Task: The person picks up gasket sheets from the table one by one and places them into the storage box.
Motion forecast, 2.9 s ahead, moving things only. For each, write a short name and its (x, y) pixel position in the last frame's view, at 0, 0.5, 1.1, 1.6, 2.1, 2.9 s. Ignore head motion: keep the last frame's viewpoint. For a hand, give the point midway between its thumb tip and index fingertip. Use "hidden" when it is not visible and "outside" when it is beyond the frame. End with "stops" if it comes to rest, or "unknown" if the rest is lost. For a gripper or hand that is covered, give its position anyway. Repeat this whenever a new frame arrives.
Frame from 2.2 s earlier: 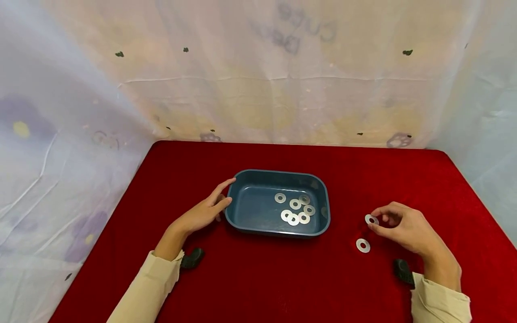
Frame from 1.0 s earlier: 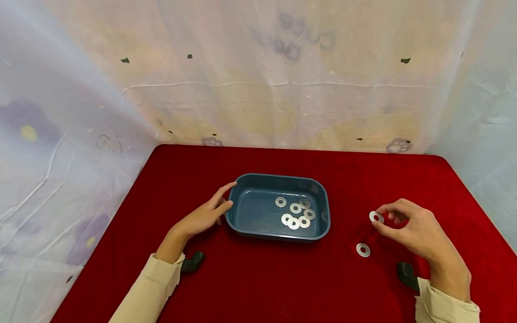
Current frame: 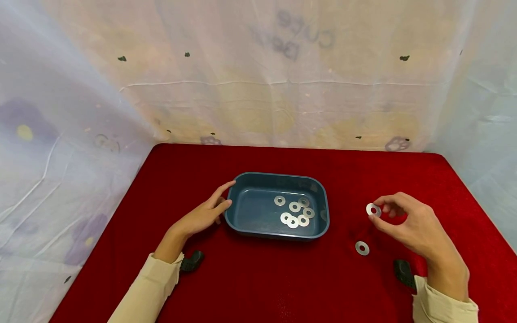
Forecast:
silver metal ring gasket: (373, 210) (364, 207) (347, 205) (330, 200) (316, 201) (301, 200)
right hand: (371, 216) (363, 212) (344, 209) (327, 205) (313, 205) (299, 204)

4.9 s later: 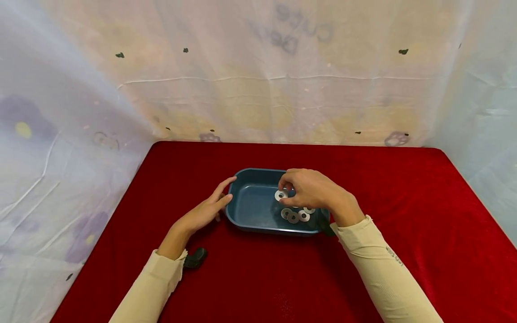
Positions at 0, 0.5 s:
silver metal ring gasket: (281, 195) (278, 207)

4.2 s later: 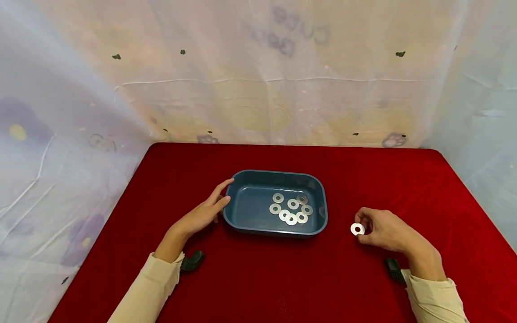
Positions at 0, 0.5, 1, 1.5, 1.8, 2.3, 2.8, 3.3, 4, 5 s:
silver metal ring gasket: (358, 229) (358, 229) (358, 229) (357, 229) (358, 225) (359, 221) (358, 214) (357, 209) (354, 207) (347, 200)
right hand: (357, 233) (354, 235) (355, 235) (355, 234) (354, 231) (354, 227) (354, 219) (352, 214) (349, 212) (343, 205)

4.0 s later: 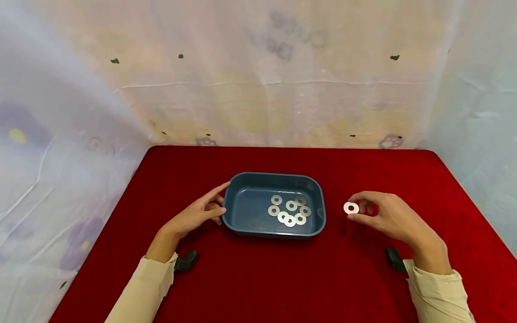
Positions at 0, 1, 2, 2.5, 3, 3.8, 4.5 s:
silver metal ring gasket: (351, 208) (344, 201) (336, 195) (329, 195) (322, 195) (309, 200) (296, 196)
right hand: (347, 213) (341, 206) (331, 200) (325, 199) (318, 199) (305, 205) (292, 202)

